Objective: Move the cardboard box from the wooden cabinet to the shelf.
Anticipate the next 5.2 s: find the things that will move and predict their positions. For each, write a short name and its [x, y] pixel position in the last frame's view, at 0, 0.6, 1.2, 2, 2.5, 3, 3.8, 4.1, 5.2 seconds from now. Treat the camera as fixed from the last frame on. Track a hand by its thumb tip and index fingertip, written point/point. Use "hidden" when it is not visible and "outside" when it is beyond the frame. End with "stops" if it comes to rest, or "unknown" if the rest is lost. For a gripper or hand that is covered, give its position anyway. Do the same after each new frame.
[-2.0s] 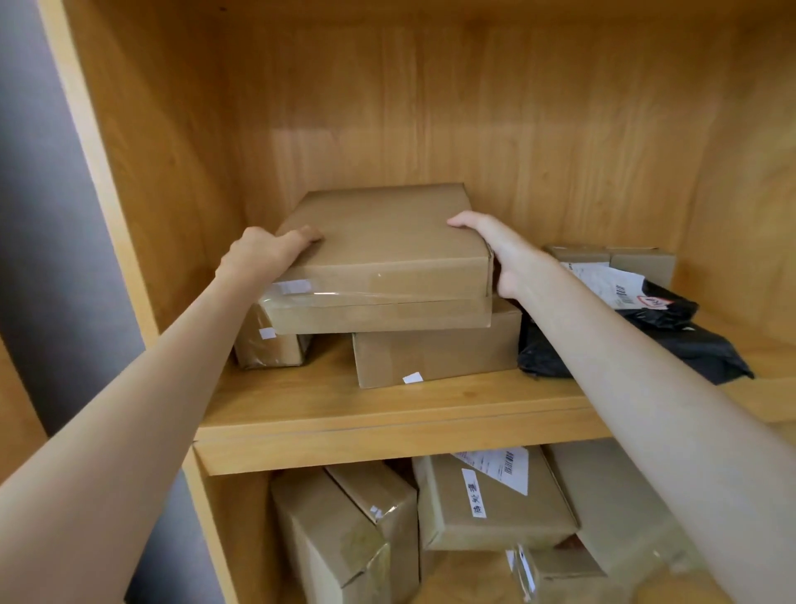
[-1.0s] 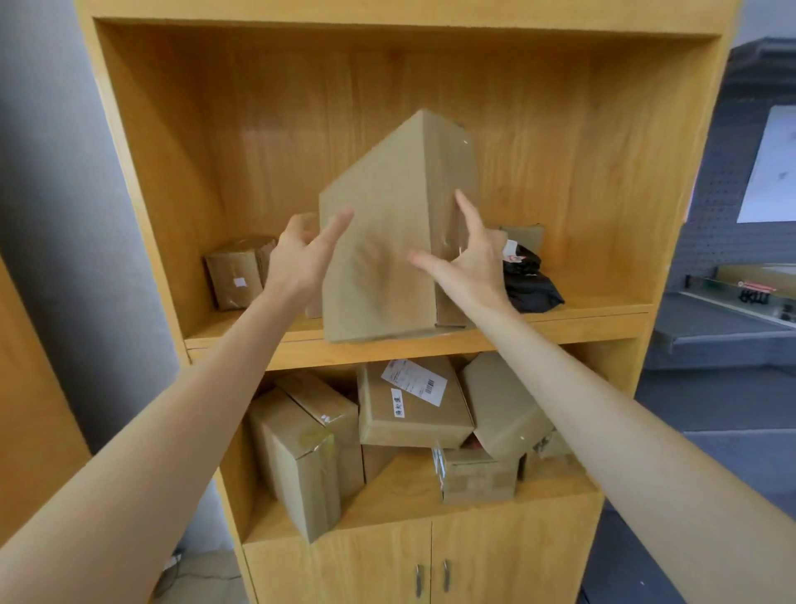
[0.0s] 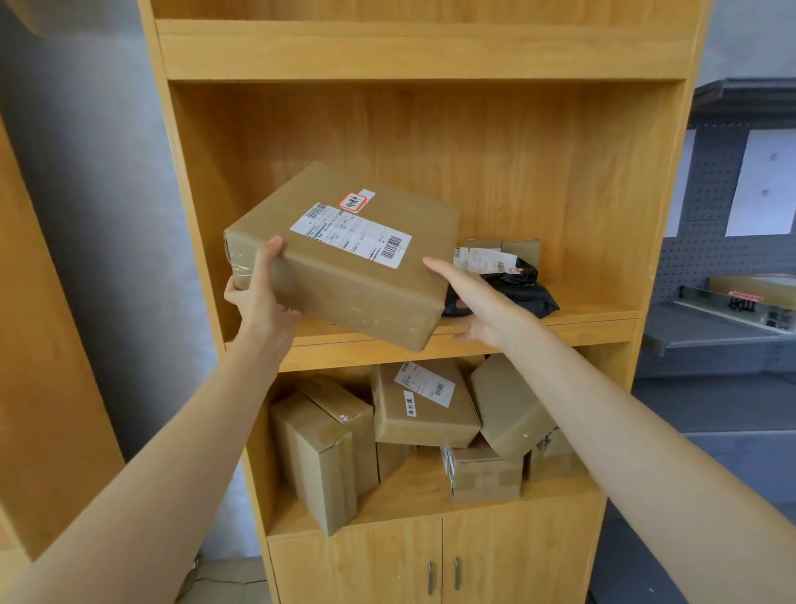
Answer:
flat brown cardboard box with red-bordered sticker: [346, 253] [362, 242] [380, 234] [372, 261] [424, 283] [623, 292] outside outside outside
left hand: [284, 241]/[250, 270] [293, 247]/[268, 272] [363, 276]/[317, 262] [300, 293]/[312, 280] [378, 284]/[354, 275] [556, 290]/[523, 278] outside outside outside
right hand: [419, 258]/[452, 271] [423, 272]/[446, 268] [390, 284]/[452, 290] [434, 266]/[457, 254] [477, 296]/[508, 283] [680, 315]/[715, 301] outside outside outside

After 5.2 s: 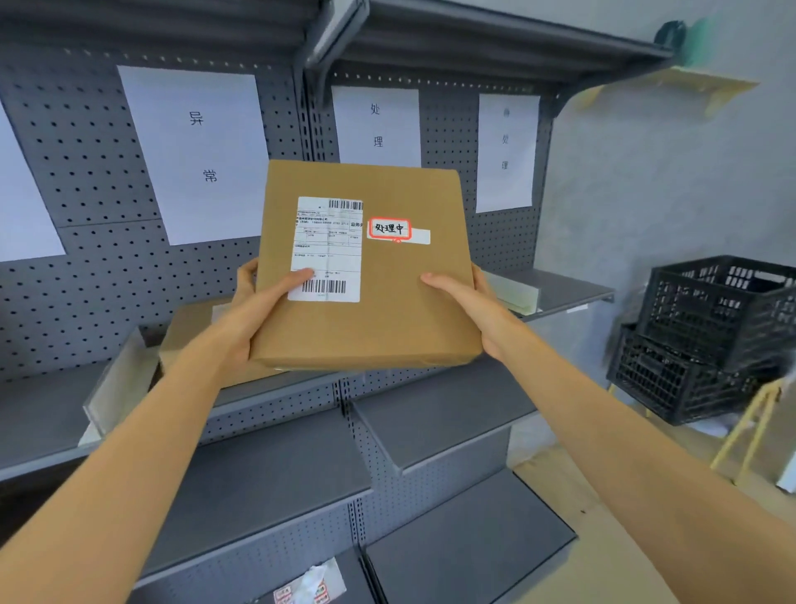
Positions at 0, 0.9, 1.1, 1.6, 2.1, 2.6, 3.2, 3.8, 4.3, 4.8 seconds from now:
flat brown cardboard box with red-bordered sticker: [367, 265] [444, 237] [443, 251] [441, 277] [438, 290] [441, 291] [441, 291] [441, 291] hidden hidden
left hand: [309, 269]/[274, 260] [409, 236]/[379, 241] [411, 247]/[382, 255] [408, 270]/[384, 283] [408, 283]/[399, 299] [403, 278]/[383, 285] [394, 248]/[373, 234] [203, 302]/[162, 283] outside unknown
right hand: [421, 274]/[448, 259] [471, 232]/[476, 232] [464, 242]/[465, 247] [453, 264]/[452, 273] [447, 274]/[449, 286] [451, 265]/[459, 262] [453, 239]/[453, 217] [291, 279]/[292, 241] outside outside

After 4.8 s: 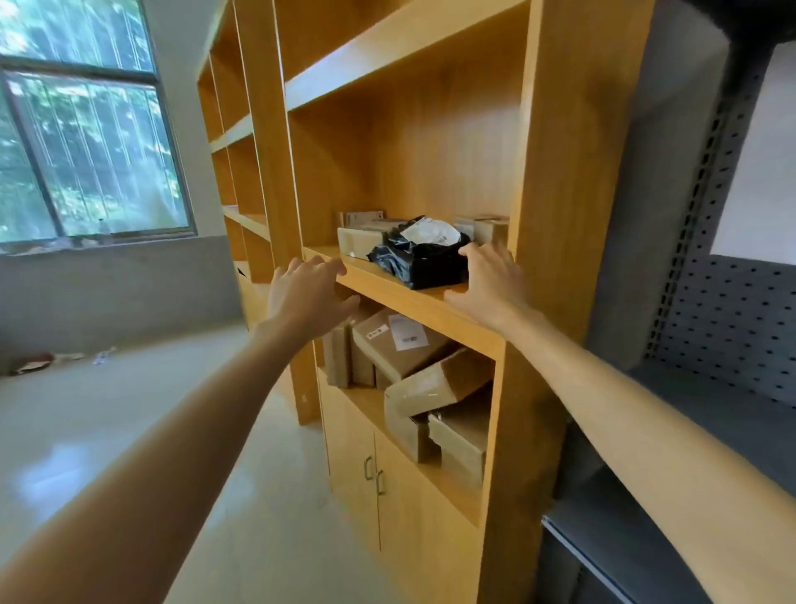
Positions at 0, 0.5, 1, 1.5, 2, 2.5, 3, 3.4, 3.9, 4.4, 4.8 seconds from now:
cardboard box with blue and red print: [368, 239] [368, 239] [368, 239] [368, 239] [368, 239] [368, 239] [376, 239] [386, 242] [357, 216] [323, 210] [304, 212]
left hand: [363, 293]/[346, 266] [292, 250]/[284, 230] [280, 246]/[281, 231] [291, 255]/[292, 246] [306, 261]/[309, 252] [324, 230]/[330, 224] [362, 219]/[362, 222] [373, 223]/[378, 226] [345, 203]/[351, 196] [307, 203]/[316, 192] [285, 204]/[304, 200]
right hand: [440, 289]/[460, 252] [355, 258]/[374, 233] [327, 254]/[347, 233] [319, 251]/[334, 232] [320, 259]/[335, 243] [342, 237]/[359, 222] [378, 222]/[402, 217] [386, 224]/[406, 229] [365, 199]/[368, 206] [320, 202]/[345, 203] [295, 203]/[323, 200]

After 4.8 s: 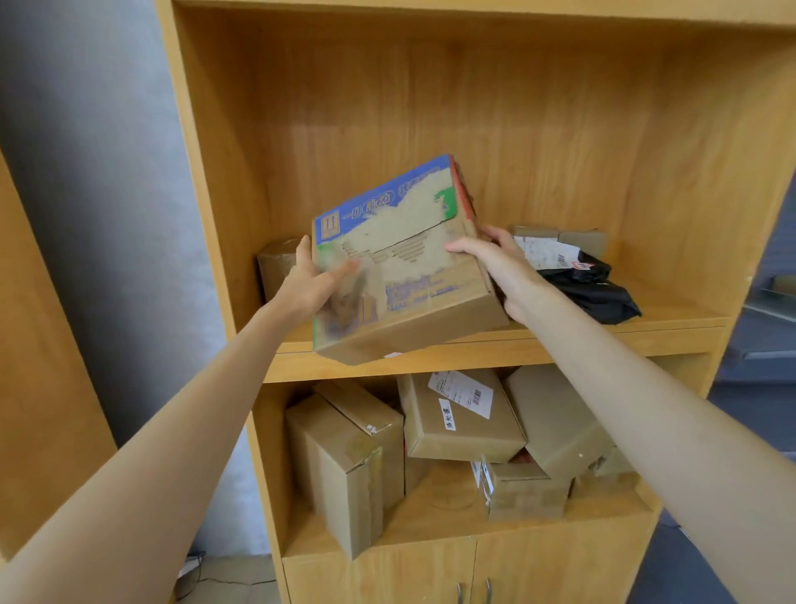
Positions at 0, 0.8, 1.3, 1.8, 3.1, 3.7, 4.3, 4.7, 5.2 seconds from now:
cardboard box with blue and red print: [400, 262] [543, 289] [524, 251] [516, 246] [767, 274] outside outside outside outside
left hand: [371, 254]/[307, 240] [485, 242]/[480, 275] [450, 275]/[447, 270] [456, 267]/[450, 272] [688, 292]/[655, 278] outside outside outside outside
right hand: [441, 246]/[463, 231] [560, 356]/[544, 287] [603, 272]/[596, 284] [578, 275]/[593, 258] outside outside outside outside outside

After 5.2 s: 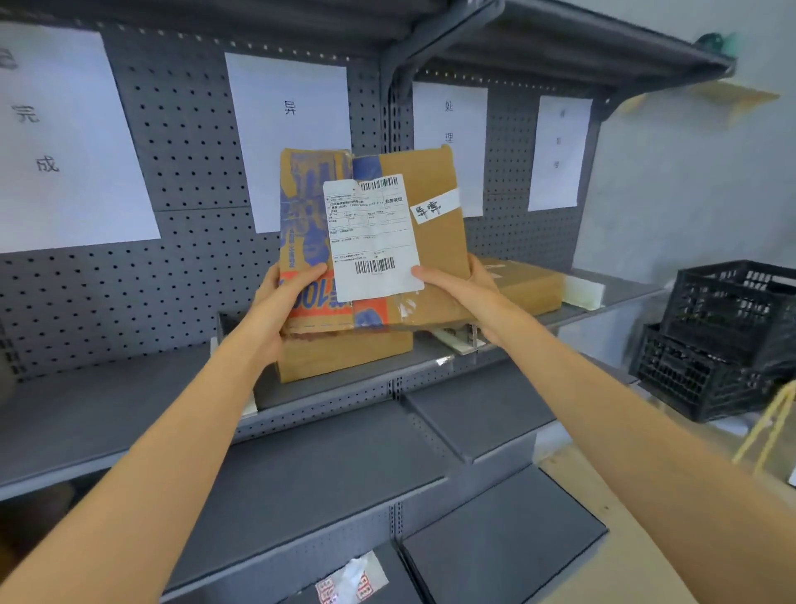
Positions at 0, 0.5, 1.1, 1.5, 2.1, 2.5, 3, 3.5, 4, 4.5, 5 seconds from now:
cardboard box with blue and red print: [376, 242] [340, 241] [334, 261] [338, 275] [339, 274] [340, 274] [333, 280] [333, 280] [333, 280] hidden hidden
left hand: [325, 265]/[311, 259] [296, 252]/[280, 255] [295, 256]/[285, 278] [301, 262]/[289, 288] [299, 259]/[293, 285] [283, 248]/[279, 267] [282, 237]/[252, 220] [191, 276]/[155, 260] outside unknown
right hand: [411, 272]/[445, 254] [370, 245]/[381, 244] [355, 244]/[369, 255] [355, 257]/[365, 268] [356, 256]/[371, 263] [364, 242]/[380, 238] [375, 228]/[383, 202] [340, 252]/[347, 226] outside/[29, 275] unknown

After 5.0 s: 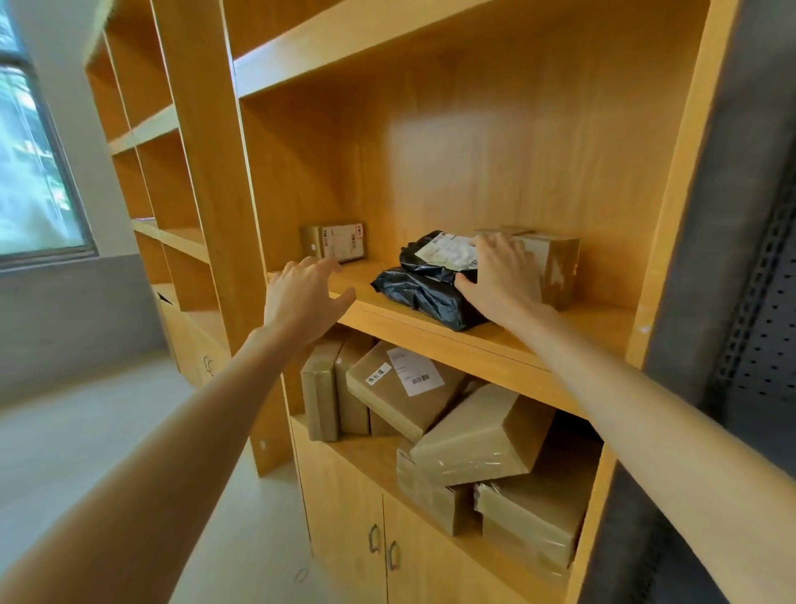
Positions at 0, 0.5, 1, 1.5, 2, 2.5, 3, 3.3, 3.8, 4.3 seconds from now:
brown cardboard box with slanted label and white sticker: [405, 386] [405, 386] [405, 386] [405, 386] [405, 386] [404, 380] [408, 381] [399, 375] [379, 384] [363, 393]
left hand: [357, 284]/[340, 264] [296, 282]/[288, 266] [261, 299]/[264, 286] [293, 325]/[298, 316] [345, 353]/[350, 341] [373, 364]/[373, 348] [376, 364]/[375, 345] [368, 346]/[368, 329] [342, 355]/[345, 342] [321, 366]/[328, 355]
right hand: [456, 270]/[473, 240] [367, 274]/[383, 254] [315, 307]/[336, 287] [340, 335]/[356, 321] [386, 374]/[409, 364] [403, 385]/[434, 380] [405, 385]/[440, 388] [402, 371]/[436, 376] [387, 373]/[418, 387] [360, 387]/[402, 407]

